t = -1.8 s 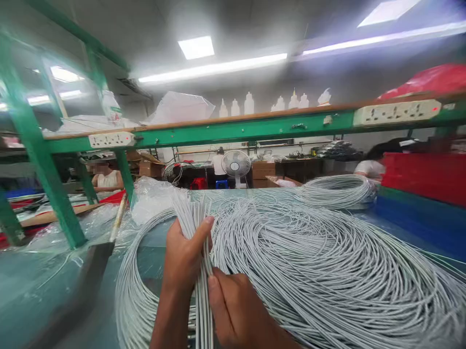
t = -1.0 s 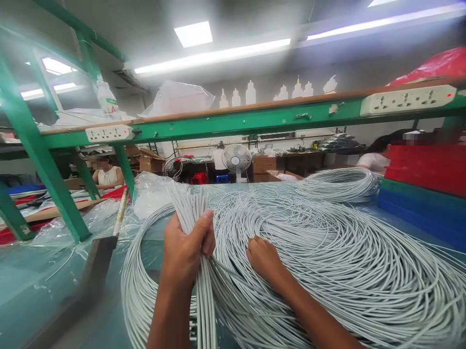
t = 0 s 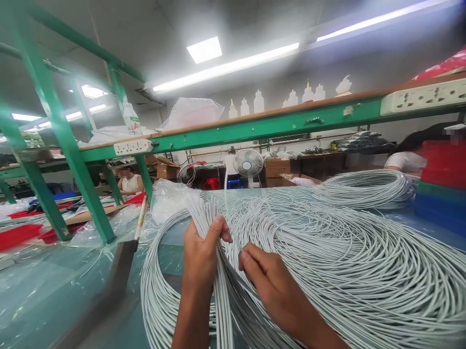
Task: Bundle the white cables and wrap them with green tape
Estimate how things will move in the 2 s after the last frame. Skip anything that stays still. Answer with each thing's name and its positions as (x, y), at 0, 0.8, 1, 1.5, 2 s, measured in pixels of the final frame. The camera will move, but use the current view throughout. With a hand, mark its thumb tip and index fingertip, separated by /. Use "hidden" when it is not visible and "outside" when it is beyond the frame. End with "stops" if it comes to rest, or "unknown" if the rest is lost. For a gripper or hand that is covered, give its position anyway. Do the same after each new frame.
bundle of white cables: (221, 283) (226, 293) (226, 291) (223, 303) hidden
left hand: (222, 215)/(221, 226) (221, 209)/(214, 221) (213, 216)/(219, 221) (229, 220)/(223, 236) unknown
right hand: (242, 256)/(247, 278) (238, 270)/(249, 290) (236, 268)/(248, 291) (231, 315)/(226, 252) unknown

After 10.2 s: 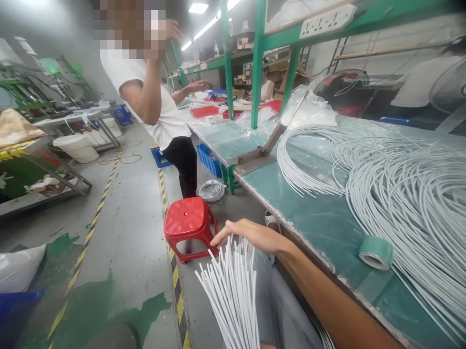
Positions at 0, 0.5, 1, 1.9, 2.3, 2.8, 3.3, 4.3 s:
bundle of white cables: hidden hidden (265, 342) (262, 348) (244, 327) (225, 334) (227, 335) (235, 334)
right hand: (225, 221)/(212, 245) (267, 214)/(251, 206) outside outside outside (226, 348)/(227, 348) (226, 348)/(222, 345) (230, 341)/(230, 341)

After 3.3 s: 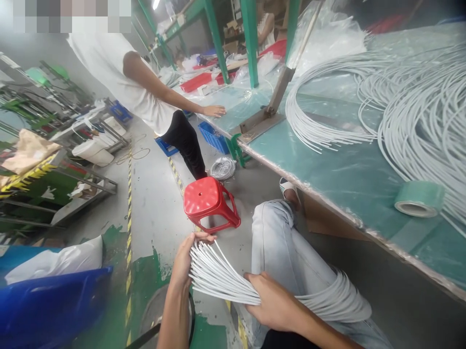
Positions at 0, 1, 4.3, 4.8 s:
bundle of white cables: (251, 291) (265, 289) (317, 288) (334, 308)
left hand: (195, 234)/(206, 236) (200, 233)/(215, 234) (228, 267)/(225, 272) (228, 268)/(224, 271)
right hand: (252, 300)/(249, 298) (255, 294)/(255, 294) outside (408, 206)/(420, 173)

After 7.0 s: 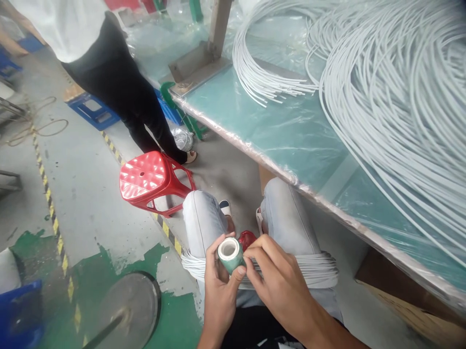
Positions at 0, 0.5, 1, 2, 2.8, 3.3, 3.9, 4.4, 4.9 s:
bundle of white cables: (255, 271) (255, 271) (255, 271) (255, 271) (255, 271) (259, 272) (262, 263) (263, 266) (265, 267)
green tape roll: (231, 255) (227, 256) (231, 247) (254, 236) (257, 251) (261, 265) (267, 285) (267, 285) hidden
left hand: (241, 263)/(225, 237) (238, 263)/(220, 240) (246, 251)/(229, 229) (259, 255)/(261, 233) (257, 243)/(263, 242) (266, 259)/(269, 260) (266, 253)/(265, 262) (266, 255)/(269, 257) unknown
right hand: (253, 261)/(249, 263) (253, 274)/(250, 274) (249, 246)/(246, 244) (264, 240)/(259, 239) (272, 240)/(270, 223) (289, 281)/(281, 270) (290, 265)/(283, 259) (285, 268)/(279, 260) (285, 269)/(280, 262)

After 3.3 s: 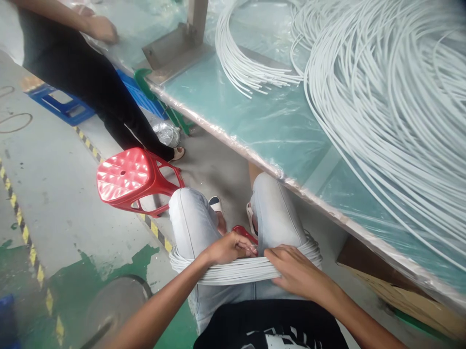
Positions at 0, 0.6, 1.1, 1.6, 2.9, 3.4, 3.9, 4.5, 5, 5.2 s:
bundle of white cables: (246, 269) (249, 260) (251, 262) (253, 263) (251, 272) (251, 272) (251, 272) (251, 272) (255, 270) (255, 270)
green tape roll: (249, 263) (255, 281) (255, 281) hidden (253, 252) (254, 252) (253, 252) (251, 257) (268, 288) (268, 288)
right hand: (277, 273)/(269, 264) (278, 258)/(271, 253) (273, 261)/(267, 254) (273, 262)/(268, 256) (255, 248)/(244, 241) (257, 239)/(257, 244) (256, 231)/(255, 233) (269, 279)/(266, 261) (275, 265)/(274, 263) (278, 261)/(274, 260)

